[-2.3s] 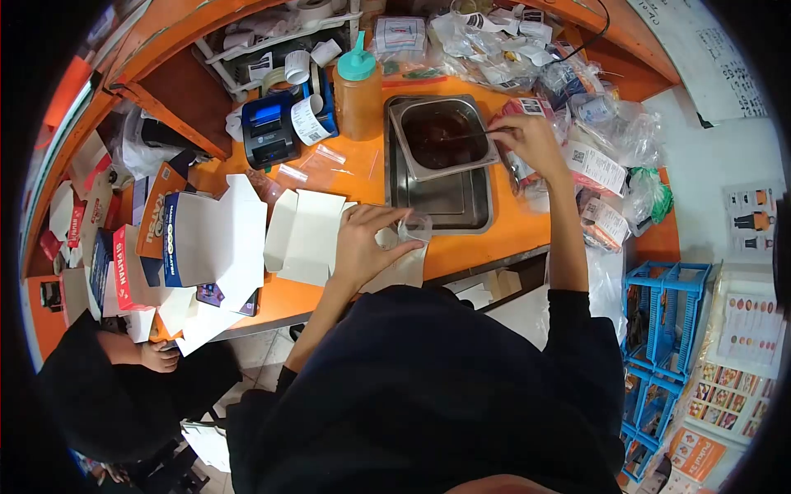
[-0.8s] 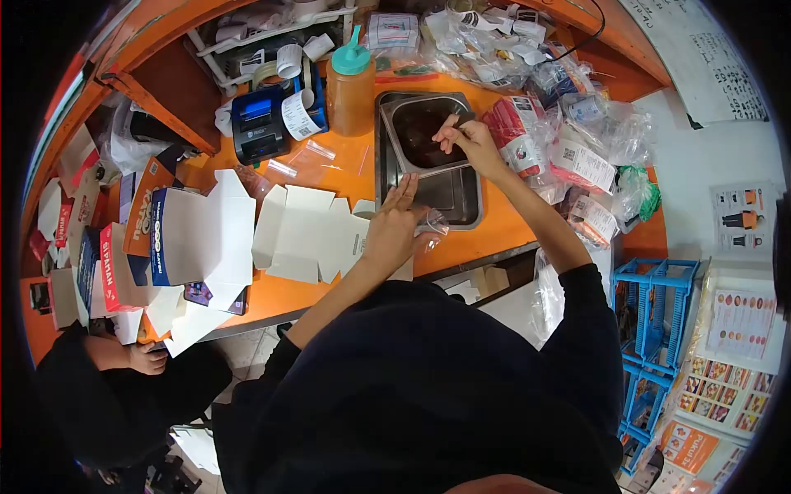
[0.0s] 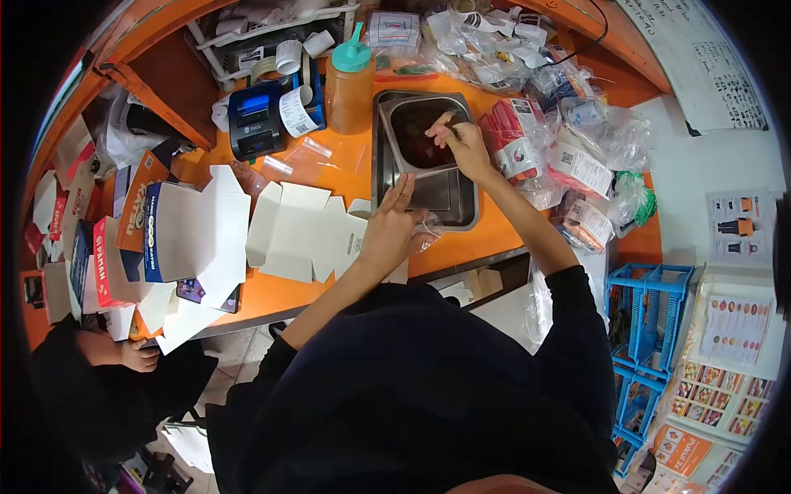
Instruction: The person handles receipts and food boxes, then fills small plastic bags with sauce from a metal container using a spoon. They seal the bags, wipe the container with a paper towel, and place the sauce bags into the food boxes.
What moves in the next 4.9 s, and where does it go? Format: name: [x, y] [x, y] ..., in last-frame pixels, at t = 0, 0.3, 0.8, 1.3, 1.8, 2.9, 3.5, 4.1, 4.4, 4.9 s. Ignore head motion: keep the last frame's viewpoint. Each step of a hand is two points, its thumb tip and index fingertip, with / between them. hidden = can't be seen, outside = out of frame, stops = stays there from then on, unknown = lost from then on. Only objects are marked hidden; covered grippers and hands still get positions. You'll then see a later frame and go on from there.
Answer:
long dark spoon: [441, 132] [456, 139] [446, 126] [454, 132] [440, 125] [438, 126] [448, 139] [450, 131] [460, 156] [462, 156]
small clear zip bag: [426, 228] [426, 231] [426, 233] [422, 231] [423, 231] [419, 230] [418, 224] [419, 225] [419, 223] [395, 214]
left hand: [431, 242]/[427, 213] [429, 243]/[425, 214] [427, 244]/[425, 216] [423, 242]/[422, 216] [424, 243]/[423, 214] [423, 246]/[422, 213] [419, 241]/[420, 211] [422, 240]/[419, 211] [424, 239]/[421, 208] [400, 231]/[388, 198]
right hand: [435, 129]/[431, 137] [455, 131]/[448, 146] [436, 126]/[431, 132] [445, 133]/[441, 148] [433, 127]/[428, 134] [433, 120]/[431, 129] [452, 128]/[444, 137] [447, 120]/[438, 138] [482, 146]/[469, 153] [476, 170]/[470, 170]

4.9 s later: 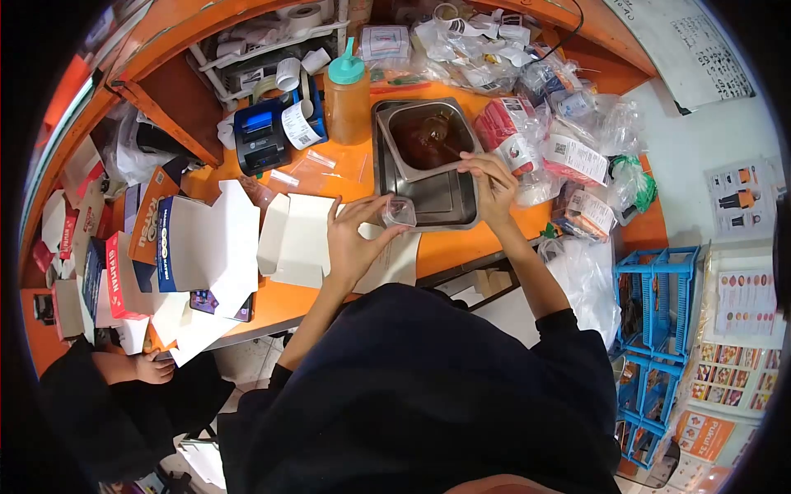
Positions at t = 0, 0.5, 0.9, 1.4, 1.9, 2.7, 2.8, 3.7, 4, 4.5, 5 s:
long dark spoon: [457, 153] [445, 134] [436, 149] [454, 168] [449, 165] [509, 94] [510, 96] [503, 120] [495, 136] [514, 110] [480, 161]
small clear zip bag: [398, 214] [390, 211] [378, 204] [373, 198] [378, 187] [449, 116] [448, 117] [447, 118] [447, 119] [445, 118] [443, 111]
left hand: [404, 229]/[390, 198] [393, 223]/[382, 199] [381, 215]/[368, 195] [373, 212]/[358, 191] [379, 199]/[366, 174] [452, 124]/[441, 105] [451, 123]/[439, 103] [452, 123]/[435, 105] [454, 123]/[434, 105] [450, 121]/[438, 103] [447, 122]/[434, 100]
right hand: [471, 166]/[466, 166] [438, 132]/[436, 137] [429, 147]/[425, 154] [499, 171]/[483, 171] [494, 180]/[479, 178] [567, 103]/[552, 101] [566, 101]/[549, 101] [519, 123]/[515, 124] [501, 148]/[503, 142] [548, 113]/[537, 110] [459, 123]/[460, 113]

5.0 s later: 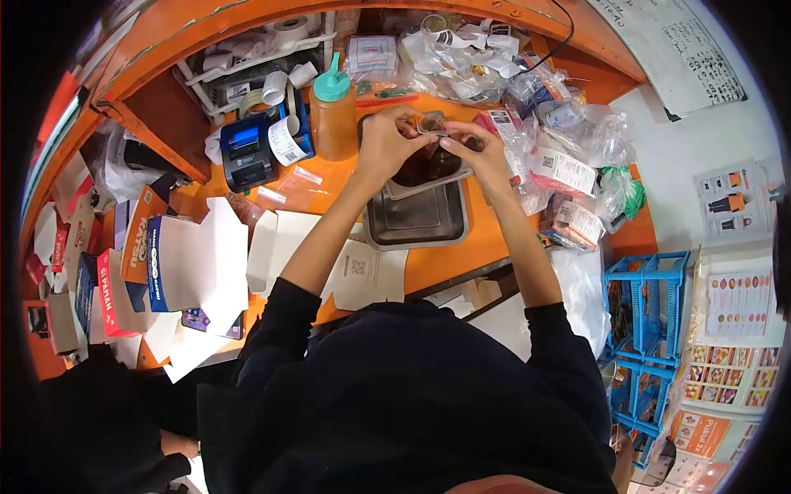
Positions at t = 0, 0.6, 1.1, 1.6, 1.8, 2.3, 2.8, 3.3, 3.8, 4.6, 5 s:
small clear zip bag: [430, 127] [439, 131] [438, 132] [439, 131] [454, 123] [531, 193] [440, 201] stops
white paper towel: hidden hidden hidden hidden hidden hidden hidden hidden hidden [192, 201] [358, 151]
left hand: [434, 140]/[421, 117] [429, 122]/[425, 118] [433, 131]/[428, 118] [434, 124]/[423, 113] [411, 101]/[399, 92] [345, 179]/[371, 177] [207, 255]/[248, 235] [85, 339]/[97, 307] unknown
right hand: [446, 140]/[447, 130] [455, 131]/[458, 125] [443, 131]/[447, 125] [440, 116]/[447, 115] [455, 115]/[456, 110] [546, 181]/[547, 181] [479, 212]/[490, 201] unknown

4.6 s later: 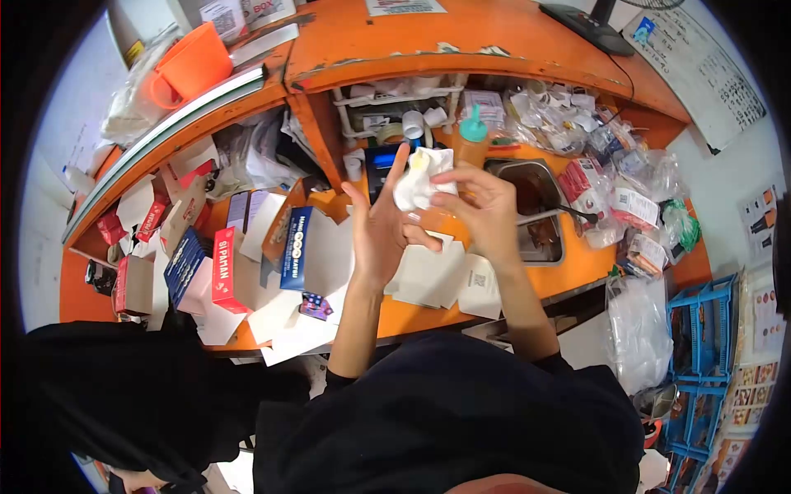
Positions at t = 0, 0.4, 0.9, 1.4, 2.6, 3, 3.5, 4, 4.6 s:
small clear zip bag: hidden hidden hidden hidden [465, 204] [465, 204] [465, 204] [461, 218] [503, 249]
white paper towel: [423, 179] [518, 175] [512, 199] [533, 198] hidden hidden hidden hidden hidden
left hand: [336, 185]/[408, 157] [445, 209]/[481, 164] [455, 207]/[528, 204] [525, 205]/[527, 195] [437, 226]/[432, 217] [455, 235]/[453, 231] [467, 216]/[468, 209] [466, 222]/[465, 213] [501, 249]/[498, 245]
right hand: [439, 197]/[436, 178] [519, 189]/[521, 163] [525, 203]/[522, 187] [547, 198]/[545, 181] [542, 90]/[546, 86] [546, 108]/[545, 106] [559, 147]/[561, 132] [501, 241]/[501, 230] [506, 255]/[506, 251]

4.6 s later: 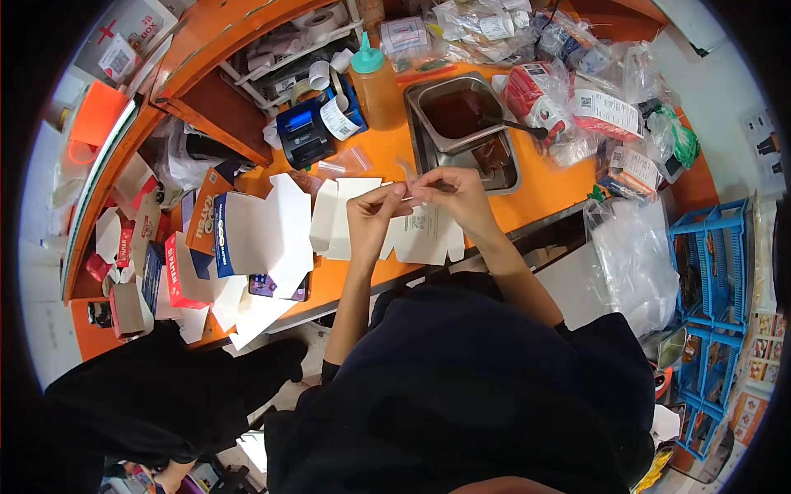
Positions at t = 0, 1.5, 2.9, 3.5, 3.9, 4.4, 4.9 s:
long dark spoon: [510, 125] [458, 99] [488, 136] [501, 120] [520, 30] [515, 53] [510, 37]
small clear zip bag: [407, 188] [403, 184] [400, 158] [423, 102] [464, 87] stops
left hand: [405, 189]/[407, 183] [410, 198]/[390, 174] [405, 167]/[389, 146] [428, 115]/[409, 98] [471, 91]/[452, 81] stops
right hand: [415, 194]/[417, 188] [465, 103]/[452, 90] [531, 140]/[519, 137] [543, 119]/[534, 117] [579, 46]/[569, 45] [571, 49]/[557, 49] [555, 29]/[538, 28]

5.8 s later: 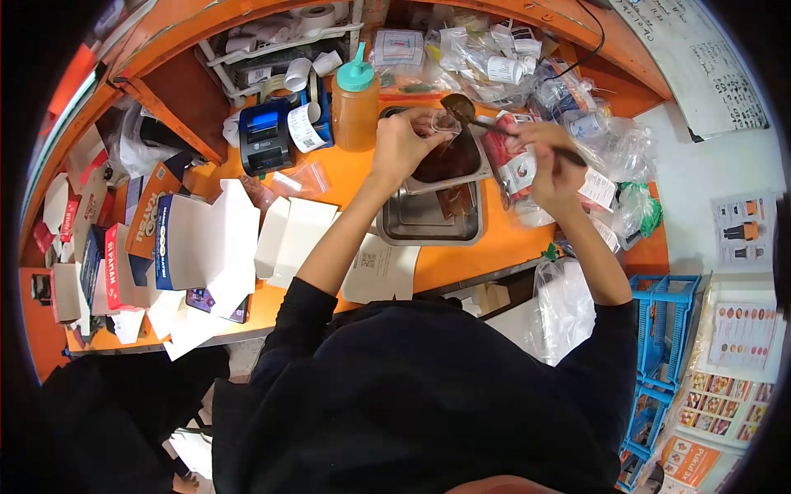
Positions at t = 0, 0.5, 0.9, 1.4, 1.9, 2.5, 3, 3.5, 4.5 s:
long dark spoon: [507, 132] [462, 149] [428, 195] stops
small clear zip bag: [444, 130] [427, 136] [455, 191] [463, 254] [460, 215] [465, 206] [463, 227] stops
small clear zip bag: [309, 177] [309, 177] [309, 177] [309, 177] [309, 177] [311, 178] [315, 177] [357, 200] [362, 195]
left hand: [449, 137]/[433, 115] [432, 146]/[415, 128] [432, 175]/[434, 162] [455, 241]/[459, 228] [318, 187]/[330, 183] [309, 177]/[308, 176] [315, 173]/[307, 174] [364, 197]/[347, 179] [361, 207]/[357, 196]
right hand: [530, 145]/[526, 138] [485, 150]/[479, 142] [478, 183]/[480, 170] [469, 237]/[472, 231] [462, 212]/[469, 215] [472, 208]/[478, 214] [479, 215]/[497, 215] [378, 208]/[377, 200] [374, 217]/[375, 213]

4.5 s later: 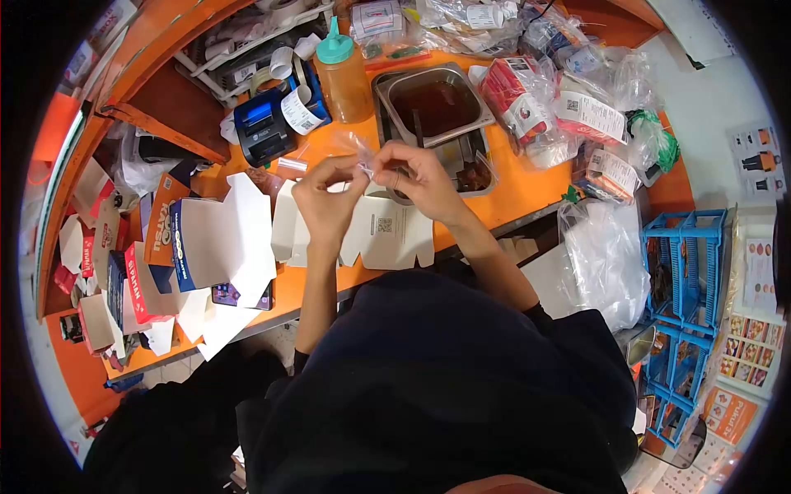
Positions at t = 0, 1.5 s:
long dark spoon: [418, 123] [437, 86]
left hand: [362, 168]/[356, 158] [363, 171]/[339, 144]
right hand: [374, 174]/[375, 171] [427, 92]/[428, 79]

